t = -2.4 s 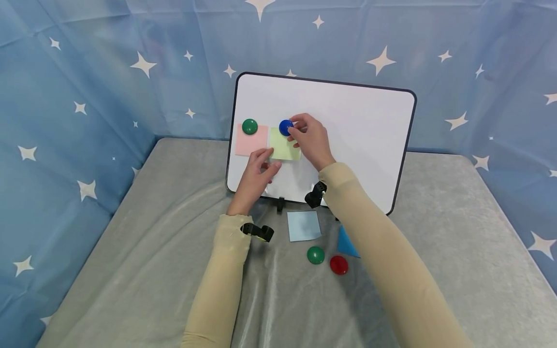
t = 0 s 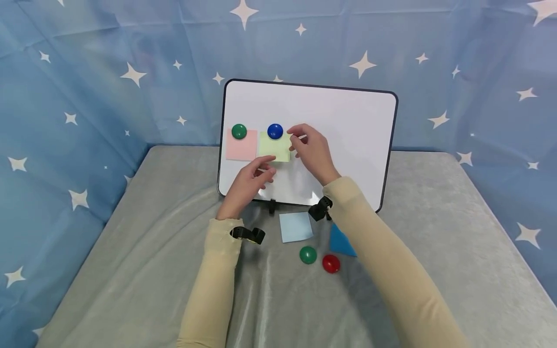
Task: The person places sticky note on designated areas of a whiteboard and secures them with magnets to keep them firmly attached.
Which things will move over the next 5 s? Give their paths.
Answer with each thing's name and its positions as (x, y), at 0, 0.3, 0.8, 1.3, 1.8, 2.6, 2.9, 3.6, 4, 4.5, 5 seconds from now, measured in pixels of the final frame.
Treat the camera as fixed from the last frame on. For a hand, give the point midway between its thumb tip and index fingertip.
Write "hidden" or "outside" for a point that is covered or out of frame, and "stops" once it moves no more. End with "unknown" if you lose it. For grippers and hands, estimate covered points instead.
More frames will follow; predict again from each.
left hand: (282, 164) (287, 168) (290, 171) (292, 175) (293, 177) (291, 193) (293, 199) (296, 207) (298, 211) (304, 214) (304, 216)
right hand: (296, 135) (299, 141) (307, 152) (330, 163) (343, 176) (334, 200) (327, 208) (318, 226) (318, 234) (316, 241) (313, 246)

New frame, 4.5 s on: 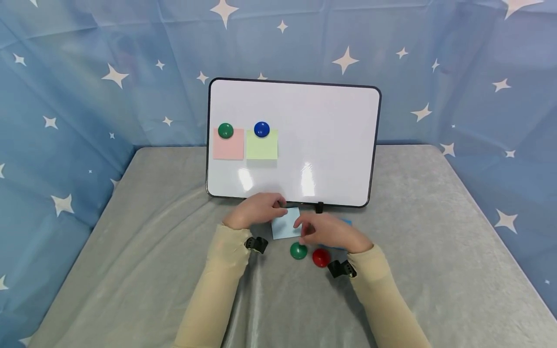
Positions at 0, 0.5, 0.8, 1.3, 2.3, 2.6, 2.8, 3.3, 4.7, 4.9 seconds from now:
right hand: (305, 236) (302, 241) (302, 245) stops

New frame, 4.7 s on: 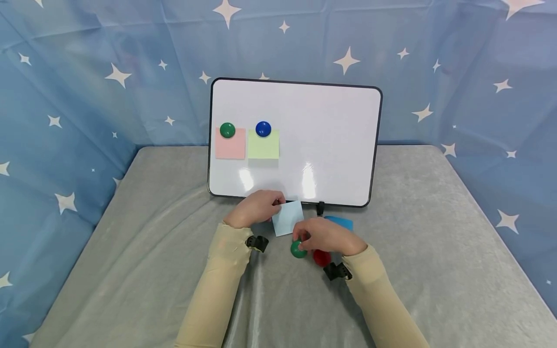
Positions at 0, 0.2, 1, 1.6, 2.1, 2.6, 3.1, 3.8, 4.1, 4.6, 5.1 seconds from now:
light blue sticky note: (288, 218) (289, 218) (288, 216) (289, 210) (282, 202) (282, 197) (284, 195) (286, 190) (289, 186) (289, 174) (288, 166)
round green magnet: (298, 249) (299, 249) (298, 248) (297, 240) (296, 228) (294, 214) (302, 205) (309, 199) (310, 199) (304, 197) (301, 194)
left hand: (288, 207) (288, 207) (287, 206) (288, 199) (280, 191) (279, 188) (279, 185) (281, 186) (283, 186) (284, 179) (284, 175)
right hand: (304, 247) (304, 248) (301, 247) (302, 237) (302, 226) (302, 213) (310, 204) (319, 198) (319, 197) (313, 195) (310, 192)

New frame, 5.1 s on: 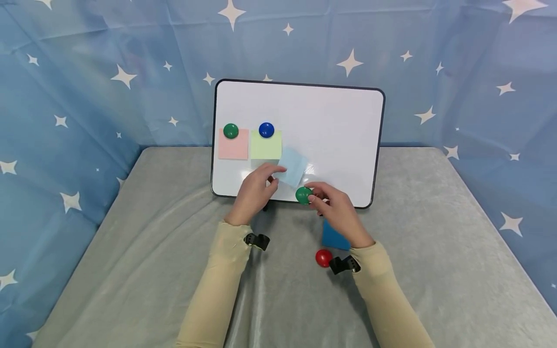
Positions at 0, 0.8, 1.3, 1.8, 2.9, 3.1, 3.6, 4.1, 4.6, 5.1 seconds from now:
light blue sticky note: (291, 167) (293, 157) (296, 153) (300, 154) (304, 149) (303, 149) (295, 149) stops
round green magnet: (304, 195) (307, 189) (312, 181) (313, 179) (315, 174) (319, 175) (308, 179) (308, 172) (307, 160) (308, 142)
left hand: (287, 176) (294, 172) (297, 170) (300, 170) (303, 162) (301, 162) (295, 163) (301, 159) stops
right hand: (313, 193) (317, 187) (321, 181) (323, 177) (328, 173) (330, 172) (321, 177) (321, 170) (320, 158) (320, 142)

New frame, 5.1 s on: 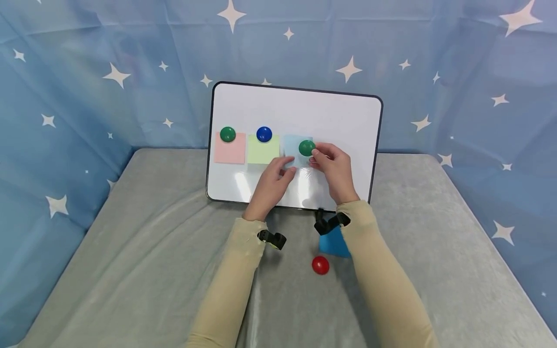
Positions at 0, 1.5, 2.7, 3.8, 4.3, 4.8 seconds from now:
round green magnet: (307, 148) (298, 137) stops
left hand: (301, 162) (302, 162) (303, 164) (308, 171) (309, 173) (312, 177)
right hand: (320, 148) (310, 136) (311, 137) (320, 144) (326, 160) (341, 172)

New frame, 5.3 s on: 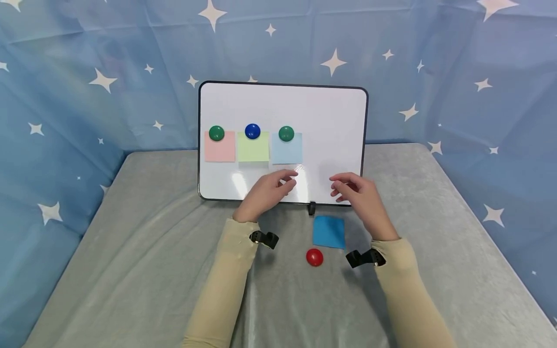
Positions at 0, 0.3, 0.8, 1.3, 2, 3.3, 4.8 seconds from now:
left hand: (303, 179) (305, 184) (308, 190) (309, 193) (321, 202) (325, 217) (332, 229)
right hand: (341, 181) (341, 191) (332, 209) (324, 221) (323, 229) (320, 239) (319, 257)

